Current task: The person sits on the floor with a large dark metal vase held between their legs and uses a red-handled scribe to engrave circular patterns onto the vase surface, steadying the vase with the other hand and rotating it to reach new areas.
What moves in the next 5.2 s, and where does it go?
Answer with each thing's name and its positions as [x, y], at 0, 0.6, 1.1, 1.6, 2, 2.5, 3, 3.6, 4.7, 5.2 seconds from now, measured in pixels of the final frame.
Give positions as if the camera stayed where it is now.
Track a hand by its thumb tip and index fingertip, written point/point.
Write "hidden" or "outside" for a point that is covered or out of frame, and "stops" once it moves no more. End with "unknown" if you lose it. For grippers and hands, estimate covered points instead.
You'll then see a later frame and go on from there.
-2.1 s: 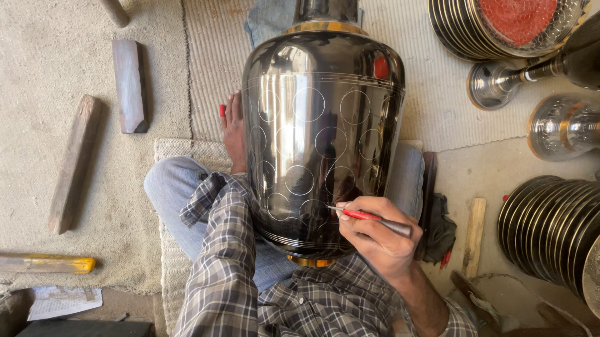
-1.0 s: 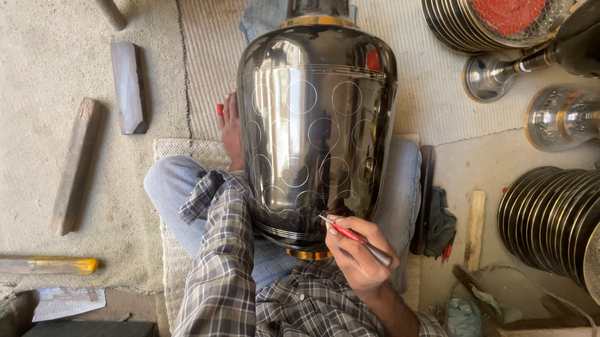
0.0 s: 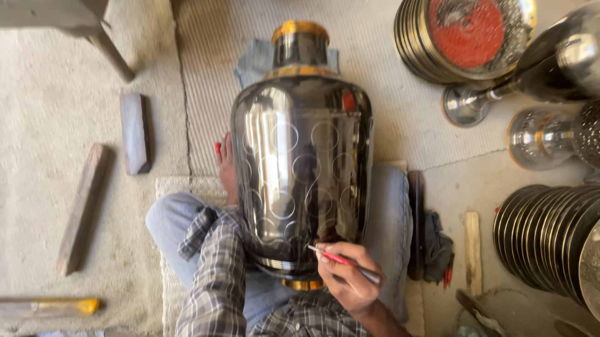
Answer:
red-handled metal scribe: [344, 262] hidden hidden [362, 143] [352, 134] [354, 134] [353, 136] [349, 141] [352, 147] [352, 146]
left hand: [245, 147]/[232, 133] [226, 137]/[252, 139] [218, 145]/[229, 123] [235, 159]/[246, 151] [238, 160]/[252, 155] [239, 160]/[253, 157] [238, 159]/[254, 157] [240, 160]/[253, 153] stops
right hand: [316, 256]/[325, 260] [388, 169]/[396, 168] [384, 164]/[389, 164] [338, 140]/[345, 142] [328, 128]/[332, 133] [330, 127]/[334, 132] [326, 129]/[331, 134] [323, 136]/[328, 140] [325, 153]/[331, 152] [324, 152]/[333, 153]

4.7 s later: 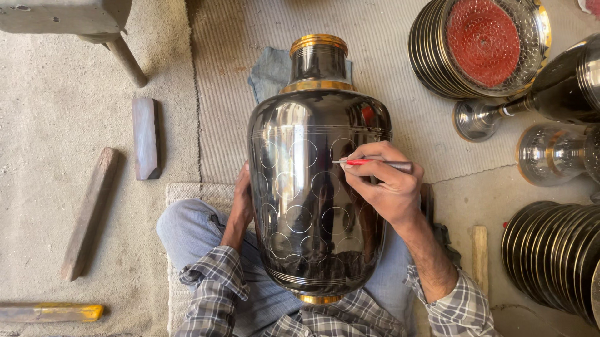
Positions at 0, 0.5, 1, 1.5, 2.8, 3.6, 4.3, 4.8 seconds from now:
red-handled metal scribe: [372, 164] [372, 162] [375, 169] [378, 181] [365, 218] [358, 227] [361, 222] [366, 230]
right hand: [344, 168]/[351, 167] [342, 167]/[352, 169] [346, 173]/[356, 176] [350, 185]/[360, 187] [337, 206]/[343, 211] [327, 219]/[335, 225] [331, 217]/[338, 222] [336, 226]/[342, 231]

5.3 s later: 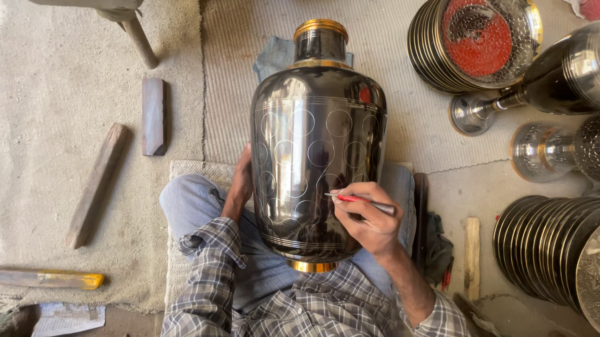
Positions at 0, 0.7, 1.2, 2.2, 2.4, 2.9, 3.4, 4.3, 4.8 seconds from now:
red-handled metal scribe: [360, 201] [351, 191] [351, 192] [354, 200] [355, 203] [356, 212] [351, 240] [349, 249] [386, 195]
left hand: [249, 145]/[264, 145] [249, 144]/[258, 138] [250, 145]/[263, 143] [250, 142]/[266, 143] [251, 145]/[265, 142] [249, 144]/[264, 144] [249, 144]/[264, 147] [248, 144]/[260, 150] [245, 143]/[261, 158]
right hand: [332, 202]/[340, 204] [326, 198]/[333, 198] [326, 199]/[336, 200] [329, 206]/[336, 207] [329, 209]/[337, 209] [330, 217]/[339, 219] [324, 232]/[331, 235] [321, 243]/[329, 247] [375, 197]/[381, 199]

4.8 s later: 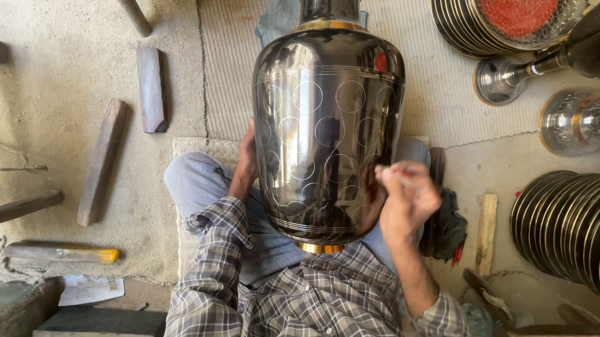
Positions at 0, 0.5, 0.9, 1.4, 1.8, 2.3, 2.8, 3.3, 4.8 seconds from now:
red-handled metal scribe: [401, 173] [400, 150] [399, 129] [398, 100] [399, 97] [397, 100] [392, 106] [390, 115] [395, 121]
left hand: [251, 116]/[268, 132] [246, 126]/[258, 109] [251, 130]/[247, 104] [247, 147]/[258, 131] stops
right hand: [389, 175]/[396, 178] [412, 142]/[414, 142] [408, 136]/[418, 137] [370, 90]/[375, 96] [371, 89]/[375, 94] [369, 92]/[373, 100] [361, 96]/[369, 105] [359, 109]/[367, 114] [363, 125]/[371, 129]

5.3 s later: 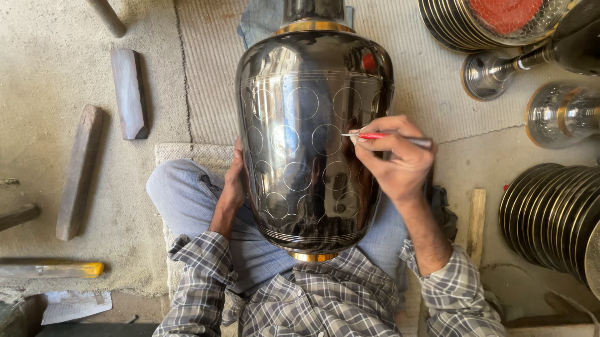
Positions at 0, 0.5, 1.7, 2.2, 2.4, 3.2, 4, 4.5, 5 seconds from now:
red-handled metal scribe: [386, 138] [379, 169] [366, 186] [374, 195] [370, 193] [368, 191] [368, 213] [362, 232] [369, 208]
right hand: [356, 139]/[365, 145] [348, 157]/[356, 163] [333, 177]/[342, 183] [341, 194]/[349, 196] [339, 195]/[347, 197] [337, 195]/[347, 196] [334, 217]/[346, 218] [331, 225]/[340, 228] [348, 207]/[355, 214]

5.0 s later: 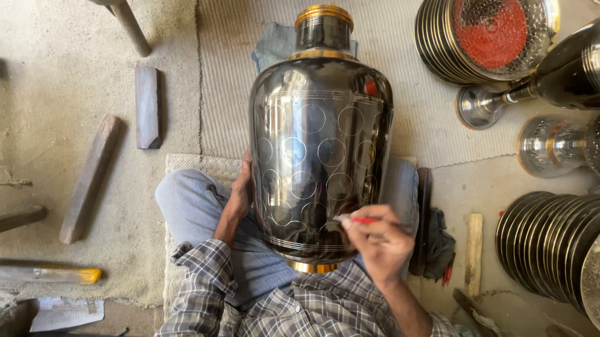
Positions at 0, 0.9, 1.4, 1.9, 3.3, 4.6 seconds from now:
red-handled metal scribe: [369, 221] [387, 172] [397, 144] [385, 123] [380, 130] [382, 129]
left hand: [244, 162]/[253, 144] [250, 169]/[254, 150] [243, 177]/[251, 158] [243, 181]/[257, 165] stops
right hand: [349, 219]/[355, 227] [399, 158]/[406, 161] [383, 144]/[391, 144] [359, 115]/[364, 118] [351, 122]/[359, 130] [351, 132]/[359, 135]

